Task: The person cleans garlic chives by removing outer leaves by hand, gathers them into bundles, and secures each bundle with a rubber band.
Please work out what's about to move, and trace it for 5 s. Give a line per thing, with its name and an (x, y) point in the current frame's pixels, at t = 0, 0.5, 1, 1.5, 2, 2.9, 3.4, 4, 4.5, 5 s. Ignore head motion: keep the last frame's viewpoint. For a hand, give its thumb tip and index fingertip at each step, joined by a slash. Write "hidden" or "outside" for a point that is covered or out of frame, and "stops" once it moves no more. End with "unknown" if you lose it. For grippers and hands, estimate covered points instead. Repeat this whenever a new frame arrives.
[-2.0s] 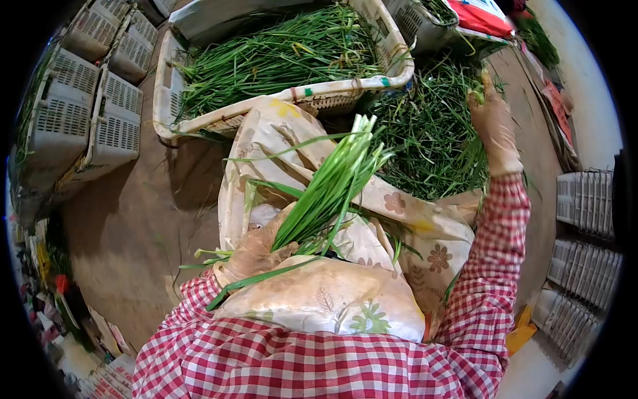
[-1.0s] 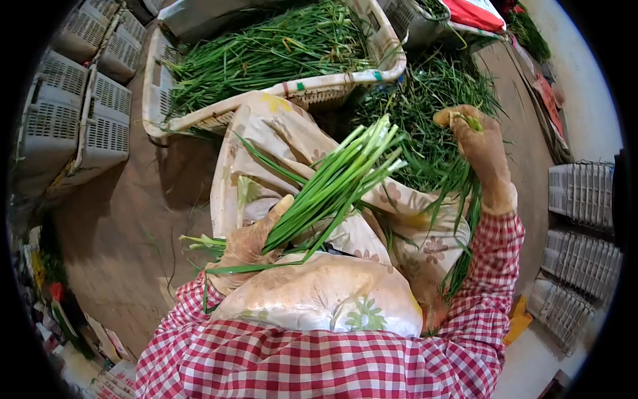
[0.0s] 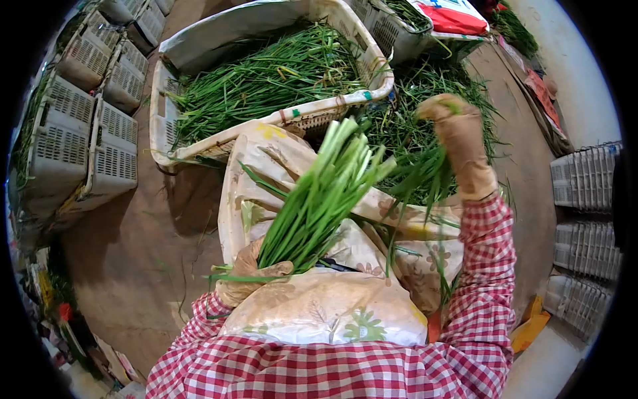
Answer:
large bunch of garlic chives: (319, 201) (300, 195) (304, 201) (307, 197) (276, 198) (238, 183) (208, 173) (271, 174) (309, 165) (313, 161)
small handful of garlic chives: (429, 165) (425, 167) (377, 208) (425, 157) (467, 125) (374, 190) (468, 169) (413, 146) (427, 186) (466, 158)
left hand: (292, 266)/(289, 230) (279, 256)/(278, 242) (285, 255)/(292, 242) (264, 236)/(281, 225) (236, 224)/(259, 215) (211, 219)/(255, 198) (193, 232)/(233, 189) (258, 246)/(252, 184) (300, 239)/(302, 207) (302, 237)/(304, 205)
right hand: (428, 105)/(422, 108) (395, 111)/(385, 103) (336, 164)/(337, 156) (366, 92)/(370, 100) (499, 45)/(492, 34) (312, 231)/(306, 227) (394, 104)/(396, 123) (495, 98)/(474, 91) (391, 119)/(394, 92) (450, 86)/(446, 93)

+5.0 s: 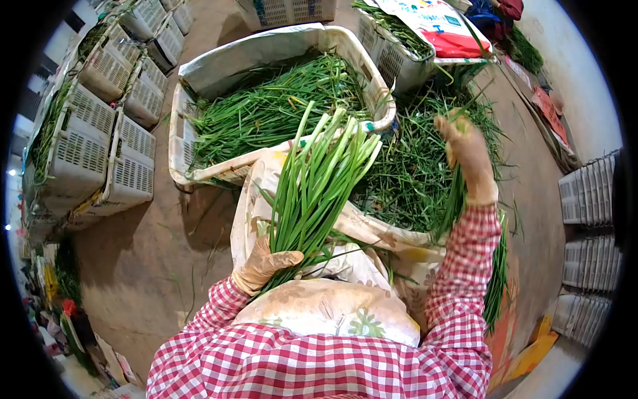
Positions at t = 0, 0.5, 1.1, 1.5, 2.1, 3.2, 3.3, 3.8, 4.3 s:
large bunch of garlic chives: (314, 190) (410, 183) (533, 141) (482, 153) (405, 195) (524, 153) (556, 167) (523, 277) (487, 263)
small handful of garlic chives: (456, 185) (442, 217) hidden hidden hidden hidden hidden hidden hidden
left hand: (302, 254)/(305, 227) (350, 226)/(377, 185) (373, 211)/(377, 194) (458, 165)/(474, 117) (441, 182)/(452, 154) (562, 145)/(567, 135) (558, 100)/(576, 119) (424, 181)/(436, 168) (466, 187)/(461, 185)
right hand: (439, 117)/(438, 124) (469, 171)/(439, 145) (576, 120)/(572, 112) (490, 121)/(488, 116) (513, 72)/(499, 69) (502, 169)/(541, 152) (546, 203)/(568, 185) (523, 298)/(533, 292) (482, 258)/(509, 258)

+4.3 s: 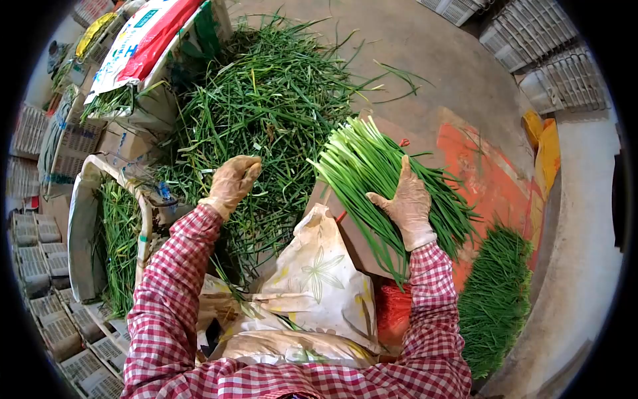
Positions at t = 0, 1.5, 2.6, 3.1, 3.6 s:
large bunch of garlic chives: (391, 185) (410, 188) (386, 198) (381, 193) (381, 193)
red rubber band: (404, 144) (404, 144) (392, 143) (387, 133) (394, 139)
left hand: (260, 167)/(260, 165) (376, 151)/(384, 132) (395, 164)/(382, 160) (313, 214)/(335, 209) (321, 226)/(339, 226)
right hand: (370, 197)/(411, 158) (371, 195)/(403, 168) (392, 133)/(393, 140) (385, 133)/(383, 135) (391, 132)/(388, 137)

